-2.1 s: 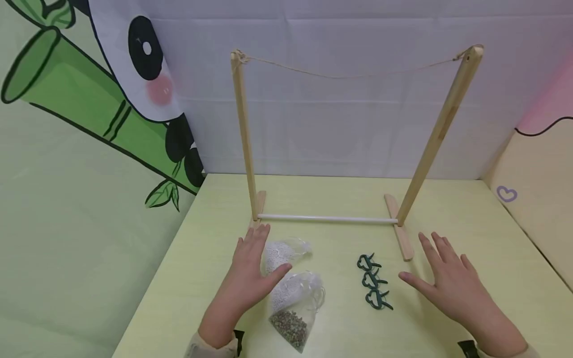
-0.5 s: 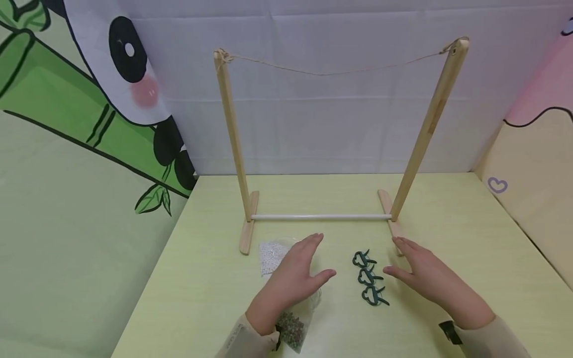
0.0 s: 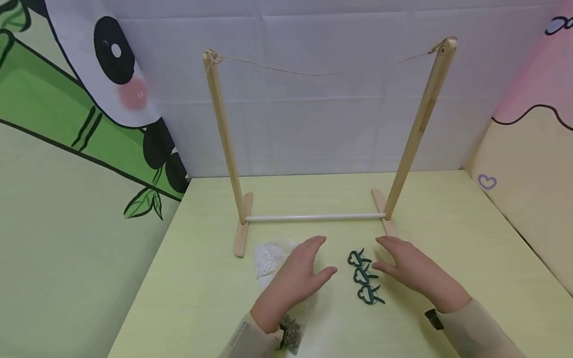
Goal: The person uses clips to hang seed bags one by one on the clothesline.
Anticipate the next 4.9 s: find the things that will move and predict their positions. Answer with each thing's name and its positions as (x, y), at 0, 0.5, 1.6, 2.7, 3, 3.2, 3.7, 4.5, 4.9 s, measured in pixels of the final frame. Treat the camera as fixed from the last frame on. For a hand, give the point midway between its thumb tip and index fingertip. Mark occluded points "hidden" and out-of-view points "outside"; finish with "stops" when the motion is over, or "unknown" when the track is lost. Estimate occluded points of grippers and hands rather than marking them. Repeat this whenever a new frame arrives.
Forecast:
dark green plastic clip: (358, 260) (358, 260) (357, 260) (354, 252) (349, 254) (344, 256) (336, 261) (332, 266) (332, 266)
left hand: (322, 251) (326, 254) (326, 259) (322, 258) (323, 258) (323, 258) (328, 261) (331, 265) (332, 265)
right hand: (365, 251) (361, 254) (355, 258) (354, 255) (350, 257) (345, 260) (339, 263) (334, 268) (334, 268)

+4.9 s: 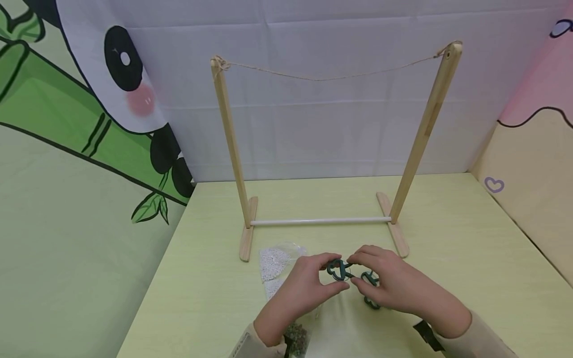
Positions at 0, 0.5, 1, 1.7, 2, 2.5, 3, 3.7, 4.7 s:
small mesh bag of white seeds: (278, 261) (278, 261) (278, 261) (278, 261) (278, 261) (278, 261) (278, 261) (278, 261) (292, 256)
left hand: (339, 269) (338, 267) (337, 266) (331, 266) (329, 267) (329, 269) (330, 270) (303, 257) (285, 247)

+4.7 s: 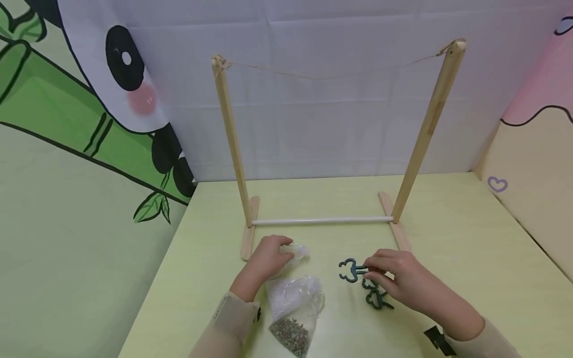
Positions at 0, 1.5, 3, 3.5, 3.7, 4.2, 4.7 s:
dark green plastic clip: (351, 271) (361, 257) (382, 195) (390, 174) (394, 160) (400, 140) (404, 117)
small mesh bag of white seeds: (294, 256) (299, 257) (335, 212) (341, 202) (344, 197) (349, 186) (355, 173)
left hand: (286, 247) (291, 241) (321, 198) (325, 186) (328, 182) (332, 170) (338, 156)
right hand: (354, 273) (364, 261) (386, 200) (397, 180) (400, 168) (408, 146) (413, 121)

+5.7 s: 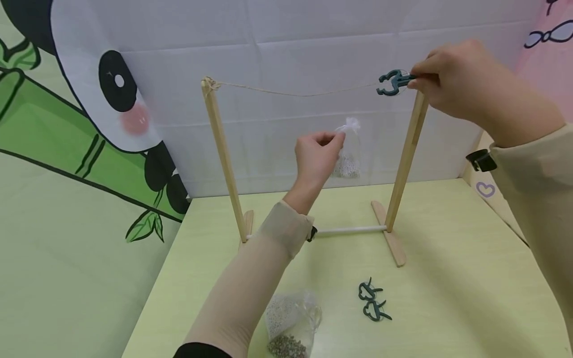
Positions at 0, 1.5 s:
dark green plastic clip: (393, 83) (379, 97)
small mesh bag of white seeds: (346, 154) (356, 136)
left hand: (336, 137) (343, 117)
right hand: (402, 84) (388, 94)

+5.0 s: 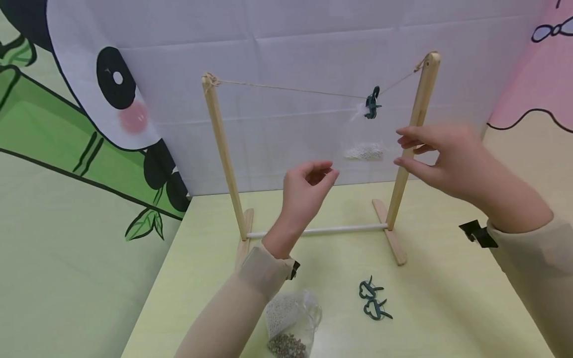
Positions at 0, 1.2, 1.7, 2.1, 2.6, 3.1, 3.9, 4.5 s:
left hand: (328, 170) (308, 217) (303, 229) (301, 237) (297, 243) (301, 249) (309, 253) (310, 253)
right hand: (388, 151) (381, 212) (375, 228) (375, 239) (373, 250) (369, 263) (360, 285) (361, 287)

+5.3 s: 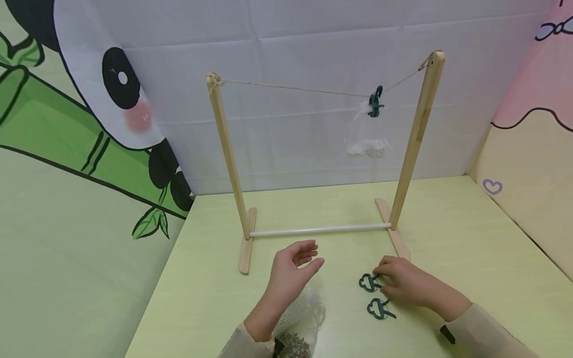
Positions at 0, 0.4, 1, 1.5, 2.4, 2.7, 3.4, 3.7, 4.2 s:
dark green plastic clip: (369, 282) (371, 277) (365, 260) (358, 255) (339, 259) (334, 262) (335, 262) (338, 261) (339, 262)
left hand: (312, 250) (310, 250) (310, 249) (313, 252) (329, 256) (333, 259) (334, 260) (329, 259) (327, 261)
right hand: (368, 280) (370, 277) (366, 262) (360, 258) (342, 261) (338, 264) (340, 266) (342, 263) (344, 266)

